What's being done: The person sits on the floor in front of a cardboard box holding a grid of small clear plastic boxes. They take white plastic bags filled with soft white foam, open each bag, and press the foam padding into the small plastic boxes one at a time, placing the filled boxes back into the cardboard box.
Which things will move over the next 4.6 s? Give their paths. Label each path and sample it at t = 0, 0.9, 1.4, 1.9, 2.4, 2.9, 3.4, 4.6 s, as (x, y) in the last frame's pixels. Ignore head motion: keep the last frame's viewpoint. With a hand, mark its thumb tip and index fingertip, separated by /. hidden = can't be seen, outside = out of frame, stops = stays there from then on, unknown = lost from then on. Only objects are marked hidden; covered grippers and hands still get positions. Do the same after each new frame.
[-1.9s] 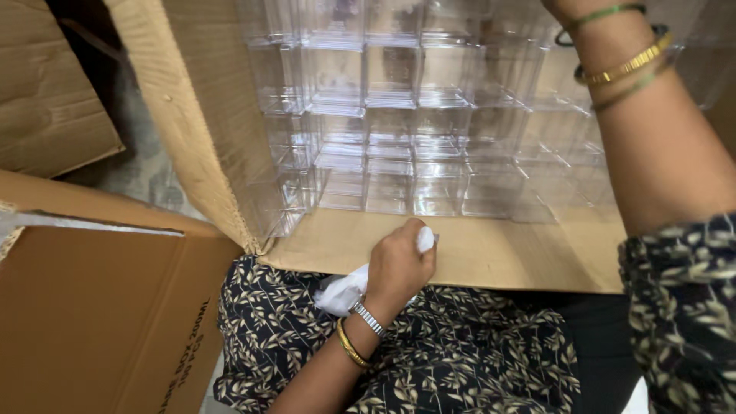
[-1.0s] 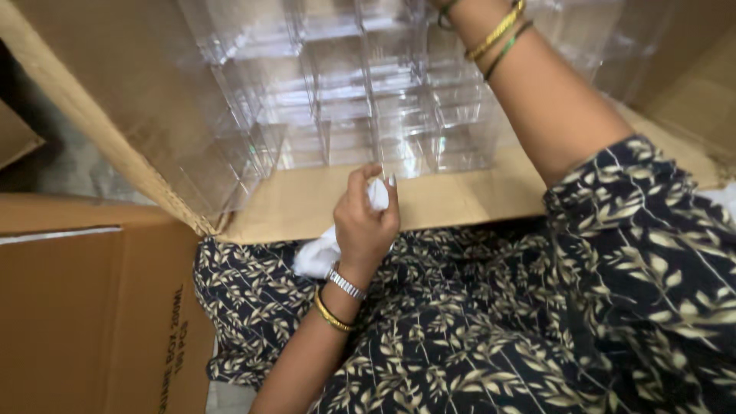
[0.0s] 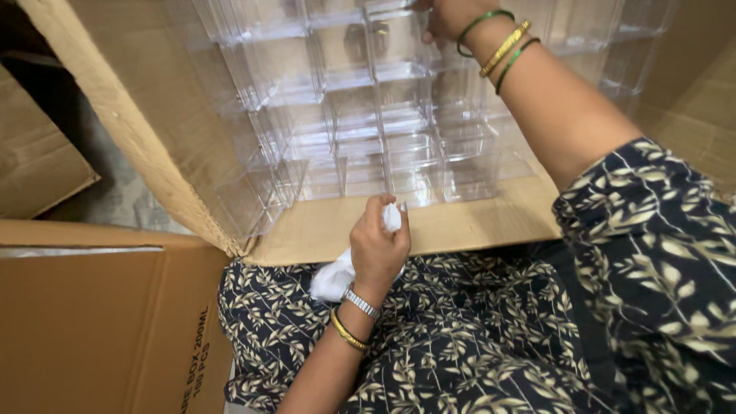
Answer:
bunch of white plastic bags: (342, 274) (344, 271) (343, 276) (341, 275) (401, 270) (428, 293) (429, 316) (427, 242)
clear plastic bag: hidden hidden hidden hidden hidden hidden (449, 309) (452, 219)
small clear plastic box: (420, 29) (516, 42) (485, 190) (485, 190) hidden hidden hidden hidden
small clear plastic box: hidden hidden hidden (518, 139) (436, 200) (432, 192) stops
left hand: (402, 206)/(392, 198) (393, 208)/(380, 196) (398, 215)/(386, 202) (388, 205)/(380, 196) (392, 229)/(377, 207) (408, 247)/(400, 203) (436, 258)/(427, 249) (444, 166)/(433, 158)
right hand: (423, 41)/(424, 19) (509, 53)/(507, 37) unknown

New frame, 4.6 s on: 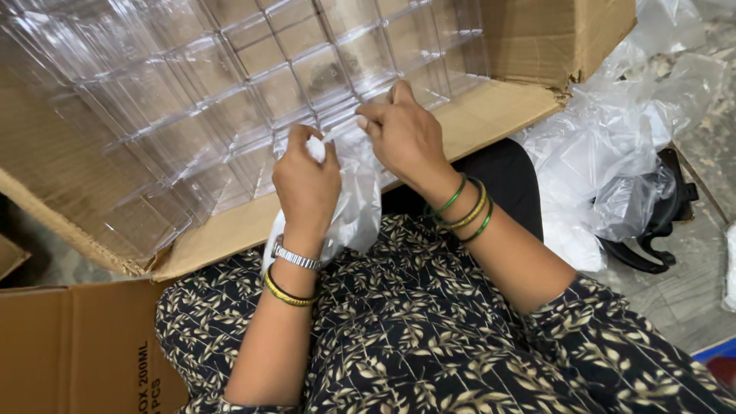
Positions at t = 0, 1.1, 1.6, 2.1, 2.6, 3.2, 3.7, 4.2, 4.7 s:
bunch of white plastic bags: (339, 219) (345, 298) (358, 293) (370, 246) (347, 243) (314, 257) (319, 285) (321, 281) (327, 279)
clear plastic bag: (357, 190) (332, 270) (421, 292) (641, 104) hidden hidden hidden hidden hidden
clear plastic bag: hidden hidden hidden hidden hidden hidden (332, 253) (347, 249) (370, 246)
small clear plastic box: (342, 132) (372, 221) (418, 288) (635, 117) hidden hidden hidden hidden hidden
left hand: (330, 143)/(317, 139) (348, 184)/(353, 201) (401, 201)/(391, 219) (360, 198)/(363, 187) (306, 192)/(300, 189) (279, 217)/(265, 188) (308, 226)/(295, 227) (315, 224)/(314, 220) (324, 207)/(320, 209)
right hand: (371, 121)/(368, 108) (411, 165)/(389, 158) (455, 256)/(406, 238) (632, 107)/(671, 91) (344, 227)/(346, 202) (301, 212)/(300, 203) (316, 215)/(317, 204) (349, 202)/(345, 194) (400, 143)/(395, 144)

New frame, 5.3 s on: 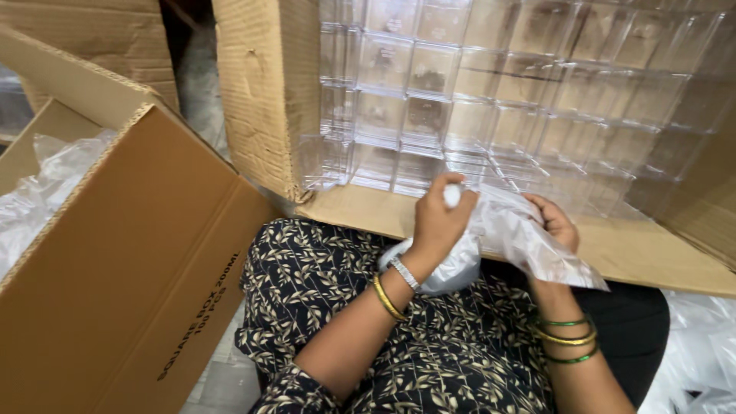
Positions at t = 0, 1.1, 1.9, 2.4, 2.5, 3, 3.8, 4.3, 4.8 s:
bunch of white plastic bags: (446, 262) (452, 325) (422, 255) (426, 268) (426, 269) (427, 268) (465, 307) (457, 321) (469, 346)
clear plastic bag: (523, 236) (572, 339) hidden hidden hidden hidden hidden hidden hidden
clear plastic bag: hidden hidden hidden hidden hidden hidden hidden (490, 301) (518, 319)
small clear plastic box: (512, 219) (579, 341) hidden hidden hidden hidden hidden hidden hidden
small clear plastic box: hidden hidden hidden hidden hidden (507, 204) (477, 211) stops
left hand: (473, 192)/(464, 182) (503, 261)/(493, 262) (419, 211)/(420, 192) (419, 223)/(420, 201) (419, 223)/(420, 202) (419, 216)/(419, 195) (472, 259)/(470, 218) (482, 278)/(471, 267) (491, 274)/(492, 276)
right hand: (527, 214)/(529, 193) (621, 333)/(589, 303) outside unknown

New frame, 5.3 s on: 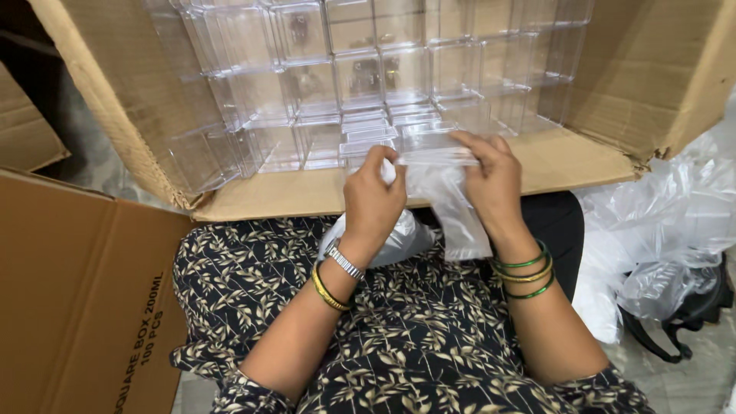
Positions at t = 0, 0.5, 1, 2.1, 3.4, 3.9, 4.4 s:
bunch of white plastic bags: (397, 236) (413, 270) (396, 282) (399, 259) (364, 272) (365, 280) (365, 232)
clear plastic bag: (449, 198) (472, 227) (478, 267) hidden hidden hidden hidden
clear plastic bag: hidden hidden hidden hidden (382, 252) (390, 271) (382, 213)
small clear plastic box: (431, 149) (466, 197) (484, 267) hidden hidden hidden hidden
left hand: (403, 167)/(397, 158) (421, 191)/(425, 198) (428, 212)/(426, 214) (389, 211)/(396, 181) (356, 208)/(351, 204) (355, 209)/(351, 215) (347, 152)/(344, 150)
right hand: (474, 169)/(458, 138) (481, 202)/(473, 174) (500, 229)/(473, 228) (476, 199)/(477, 191) (416, 191)/(403, 198) (432, 171)/(429, 169) (413, 144)/(406, 134)

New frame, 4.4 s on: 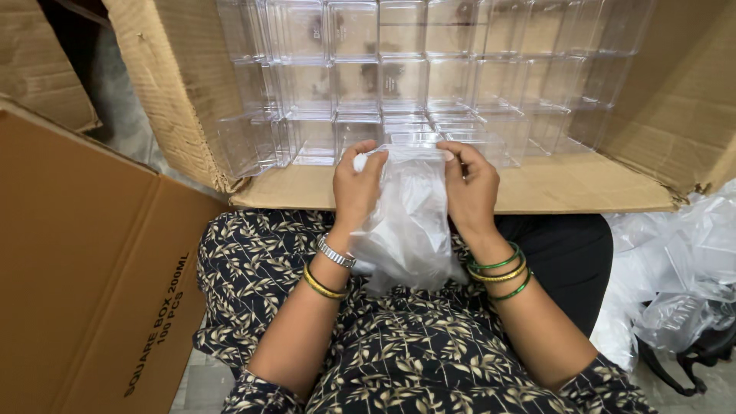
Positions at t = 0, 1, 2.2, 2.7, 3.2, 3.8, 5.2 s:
bunch of white plastic bags: (391, 236) (403, 270) (392, 265) (410, 262) (436, 267) (412, 233) (431, 266)
clear plastic bag: (412, 219) (501, 266) hidden hidden hidden hidden hidden
clear plastic bag: hidden hidden (460, 246) (455, 256) (489, 278) (474, 180) (690, 260)
small clear plastic box: (412, 173) (509, 275) (678, 276) (678, 276) (678, 276) (678, 276) hidden
small clear plastic box: hidden hidden (472, 162) (472, 162) (472, 162) (463, 165) (669, 255)
left hand: (384, 154)/(379, 152) (415, 187)/(411, 187) (426, 211)/(415, 198) (426, 202)/(422, 202) (442, 193)/(443, 202) (435, 164)/(427, 159) (440, 215)/(443, 195)
right hand: (452, 154)/(446, 143) (562, 248)/(531, 234) (499, 205)/(506, 198) (505, 208)/(501, 203) (507, 200)/(494, 208) (494, 174)/(491, 139) (660, 249)/(698, 251)

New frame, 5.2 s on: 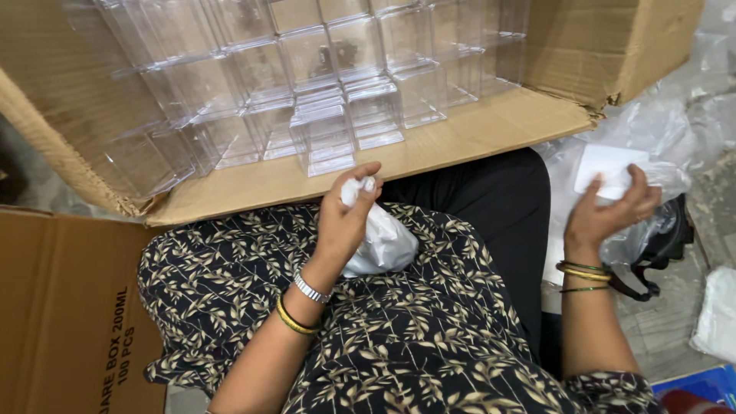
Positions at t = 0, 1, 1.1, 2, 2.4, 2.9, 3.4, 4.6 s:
bunch of white plastic bags: (379, 238) (362, 225) (360, 232) (342, 262) (330, 224) (327, 211) (325, 255) (347, 243)
clear plastic bag: hidden hidden (356, 193) (365, 243) (343, 187) (340, 166) (414, 285) hidden
small clear plastic box: (324, 140) (324, 140) (324, 140) (324, 140) (324, 140) (334, 136) (416, 279) hidden
left hand: (376, 185)/(376, 165) (339, 186)/(331, 141) (347, 189)/(329, 149) (338, 198)/(337, 202) (311, 154)/(307, 159) (308, 129)/(313, 127) (368, 174)/(368, 180) (358, 190)/(342, 183)
right hand: (603, 168)/(638, 162) (395, 183)/(389, 176) (390, 180)/(383, 174) (392, 163)/(390, 180) (375, 128)/(386, 118) (373, 123)/(367, 104) (435, 214)/(416, 217) (405, 176)/(411, 167)

